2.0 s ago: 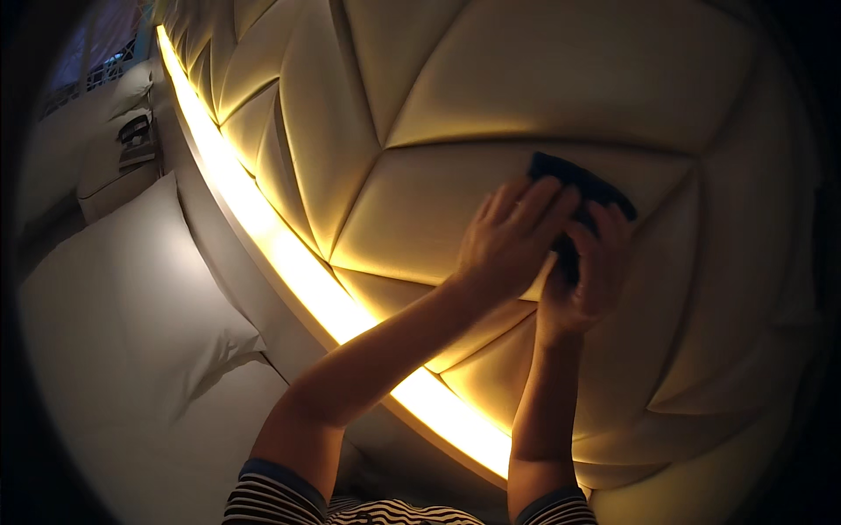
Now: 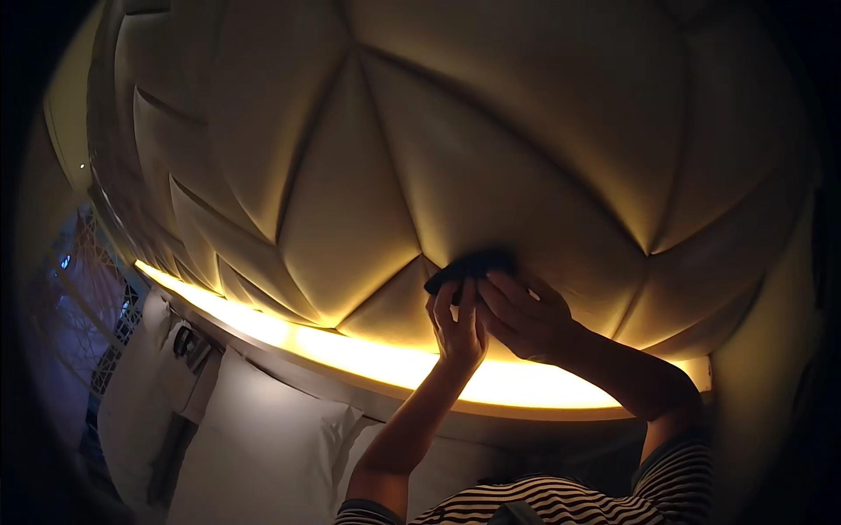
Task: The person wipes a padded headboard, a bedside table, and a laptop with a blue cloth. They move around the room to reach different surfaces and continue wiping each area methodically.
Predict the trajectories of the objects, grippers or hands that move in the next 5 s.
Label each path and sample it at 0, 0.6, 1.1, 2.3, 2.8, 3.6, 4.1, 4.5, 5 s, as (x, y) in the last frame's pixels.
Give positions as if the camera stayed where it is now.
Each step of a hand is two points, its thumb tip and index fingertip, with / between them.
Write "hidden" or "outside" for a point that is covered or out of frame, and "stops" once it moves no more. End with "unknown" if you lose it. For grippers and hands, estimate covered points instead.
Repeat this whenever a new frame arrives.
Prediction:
blue cloth: (472, 272) (494, 218) (568, 259) (586, 342) (586, 280) (466, 295) (536, 343) (446, 322) (386, 350)
left hand: (476, 295)/(464, 269) (516, 263)/(492, 229) (569, 298)/(575, 271) (575, 363)/(593, 347) (572, 314)/(587, 292) (472, 319)/(465, 303) (523, 373)/(532, 353) (448, 346)/(443, 332) (385, 370)/(376, 356)
right hand: (490, 309)/(479, 295) (513, 282)/(509, 263) (581, 309)/(582, 294) (586, 367)/(588, 356) (582, 328)/(584, 315) (477, 345)/(473, 325) (540, 376)/(531, 366) (460, 354)/(441, 348) (406, 376)/(388, 361)

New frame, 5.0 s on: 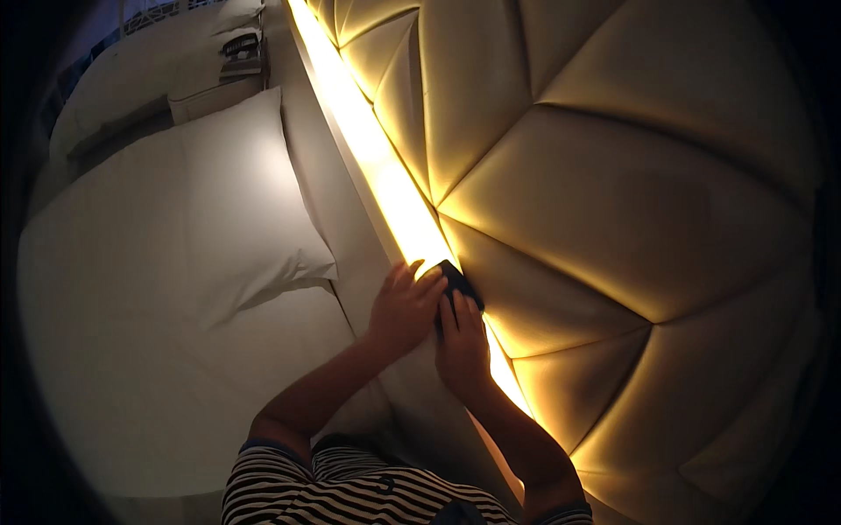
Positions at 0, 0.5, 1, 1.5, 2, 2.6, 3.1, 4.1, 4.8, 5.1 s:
blue cloth: (457, 285) (406, 188) (418, 270) (388, 208) (486, 393) (531, 484) (470, 396) (392, 257) (386, 234) (420, 302)
left hand: (433, 300)/(443, 280) (398, 179)/(406, 170) (403, 265)/(411, 243) (378, 196)/(383, 185) (469, 402)/(480, 385) (519, 490)/(523, 481) (462, 406)/(463, 396) (397, 282)/(388, 261) (400, 270)/(387, 241) (429, 331)/(416, 305)
right hand: (444, 326)/(447, 297) (408, 203)/(402, 178) (430, 277)/(412, 248) (399, 213)/(384, 189) (493, 417)/(480, 393) (526, 500)/(528, 484) (465, 419)/(456, 404) (397, 293)/(389, 266) (390, 275)/(379, 246) (417, 339)/(407, 312)

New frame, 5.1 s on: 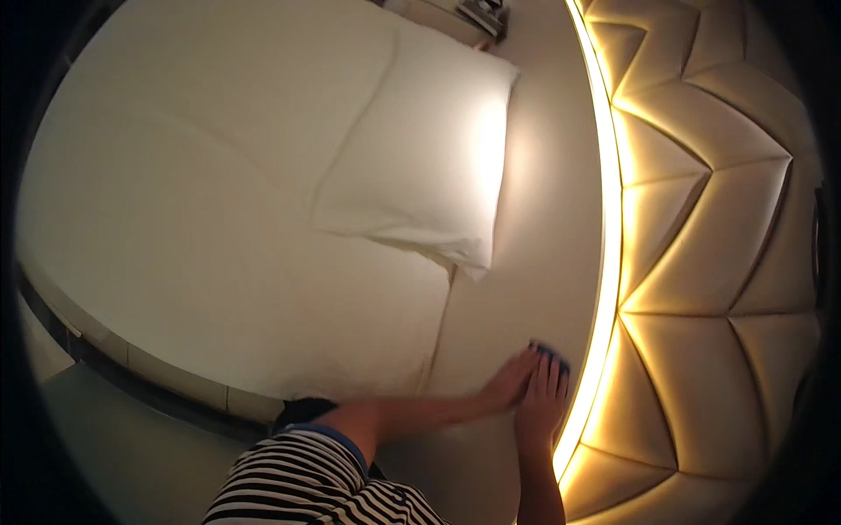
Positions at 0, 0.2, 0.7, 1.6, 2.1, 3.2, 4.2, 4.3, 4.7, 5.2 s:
blue cloth: (548, 358) (525, 391) (532, 330) (522, 351) (521, 328) (476, 340) (439, 396) (442, 398) (533, 342) (473, 449)
left hand: (530, 380)/(536, 355) (509, 408)/(517, 386) (517, 355)/(520, 325) (503, 375)/(511, 349) (503, 353)/(510, 326) (466, 364)/(468, 338) (433, 413)/(432, 390) (439, 418)/(439, 393) (511, 364)/(521, 336) (453, 458)/(466, 439)
right hand: (530, 386)/(540, 362) (510, 414)/(520, 390) (516, 355)/(527, 332) (506, 380)/(516, 358) (503, 353)/(512, 331) (465, 361)/(471, 343) (428, 412)/(434, 394) (433, 417)/(439, 399) (509, 366)/(519, 352) (461, 471)/(469, 458)

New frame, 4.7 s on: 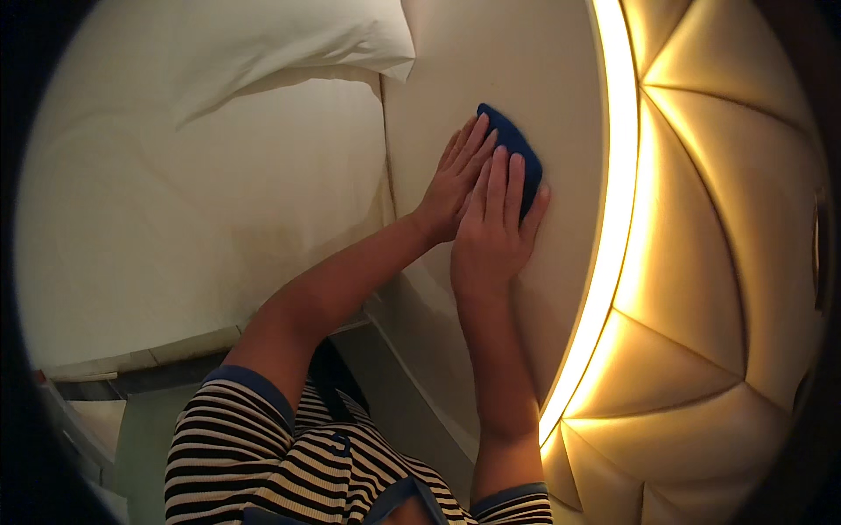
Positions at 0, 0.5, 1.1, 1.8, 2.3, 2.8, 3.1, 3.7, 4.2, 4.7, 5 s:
blue cloth: (509, 148) (473, 316) (498, 348) (527, 285) (508, 286) (458, 289) (447, 240) (436, 310) (421, 260) (512, 331) (473, 349)
left hand: (485, 190)/(488, 142) (454, 329)/(463, 302) (474, 359)/(488, 336) (498, 305)/(514, 272) (482, 308)/(496, 275) (443, 312)/(450, 281) (438, 269)/(438, 237) (432, 330)/(426, 299) (420, 282)/(410, 253) (486, 350)/(496, 325) (452, 353)/(466, 339)
right hand: (478, 194)/(488, 169) (461, 352)/(467, 334) (475, 376)/(485, 364) (493, 328)/(508, 303) (481, 321)/(494, 300) (445, 323)/(449, 300) (437, 279)/(438, 250) (428, 334)/(427, 314) (409, 292)/(413, 270) (480, 366)/(490, 351) (456, 371)/(461, 360)

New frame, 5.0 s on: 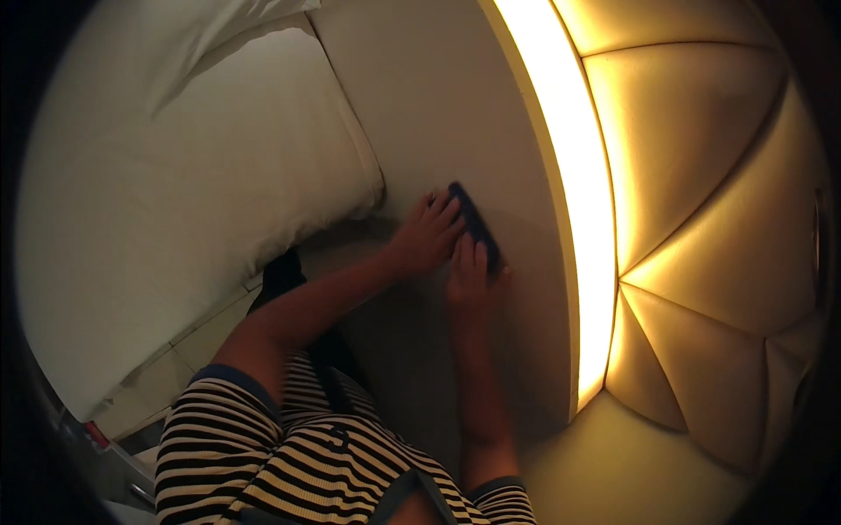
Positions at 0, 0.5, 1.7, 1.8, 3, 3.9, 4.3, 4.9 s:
blue cloth: (474, 226) (526, 251) (525, 355) (534, 365) (438, 216) (469, 288) (423, 205) (487, 345)
left hand: (454, 242)/(463, 216) (491, 275)/(516, 258) (496, 347)/(518, 351) (507, 356)/(529, 360) (401, 207)/(421, 199) (448, 275)/(463, 283) (394, 184)/(414, 191) (467, 336)/(482, 342)
right hand: (462, 257)/(463, 240) (507, 286)/(514, 276) (514, 365)/(522, 367) (525, 375)/(533, 378) (425, 236)/(439, 236) (452, 290)/(465, 298) (414, 221)/(427, 230) (473, 340)/(478, 349)

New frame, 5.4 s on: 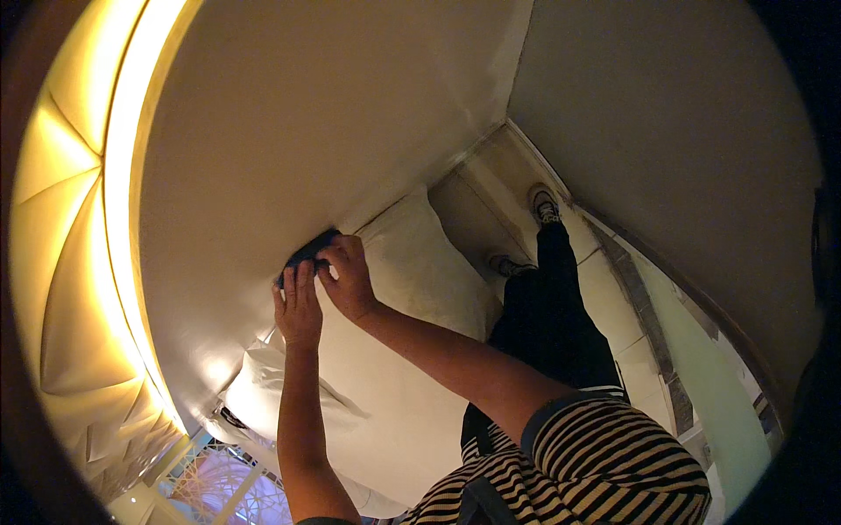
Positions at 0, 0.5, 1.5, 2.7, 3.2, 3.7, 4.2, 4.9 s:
blue cloth: (307, 255) (454, 102) (353, 233) (489, 400) (539, 447) (582, 483) (608, 483) (624, 503)
left hand: (307, 285)/(305, 261) (433, 154)/(445, 113) (340, 266)/(347, 238) (478, 413)/(477, 398) (547, 451)/(544, 442) (588, 486)/(589, 476) (617, 482)/(618, 474) (627, 507)/(627, 503)
right hand: (323, 264)/(322, 254) (464, 125)/(471, 106) (358, 237)/(364, 231) (504, 395)/(487, 379) (533, 461)/(526, 452) (580, 493)/(574, 484) (601, 493)/(602, 484) (620, 505)/(621, 502)

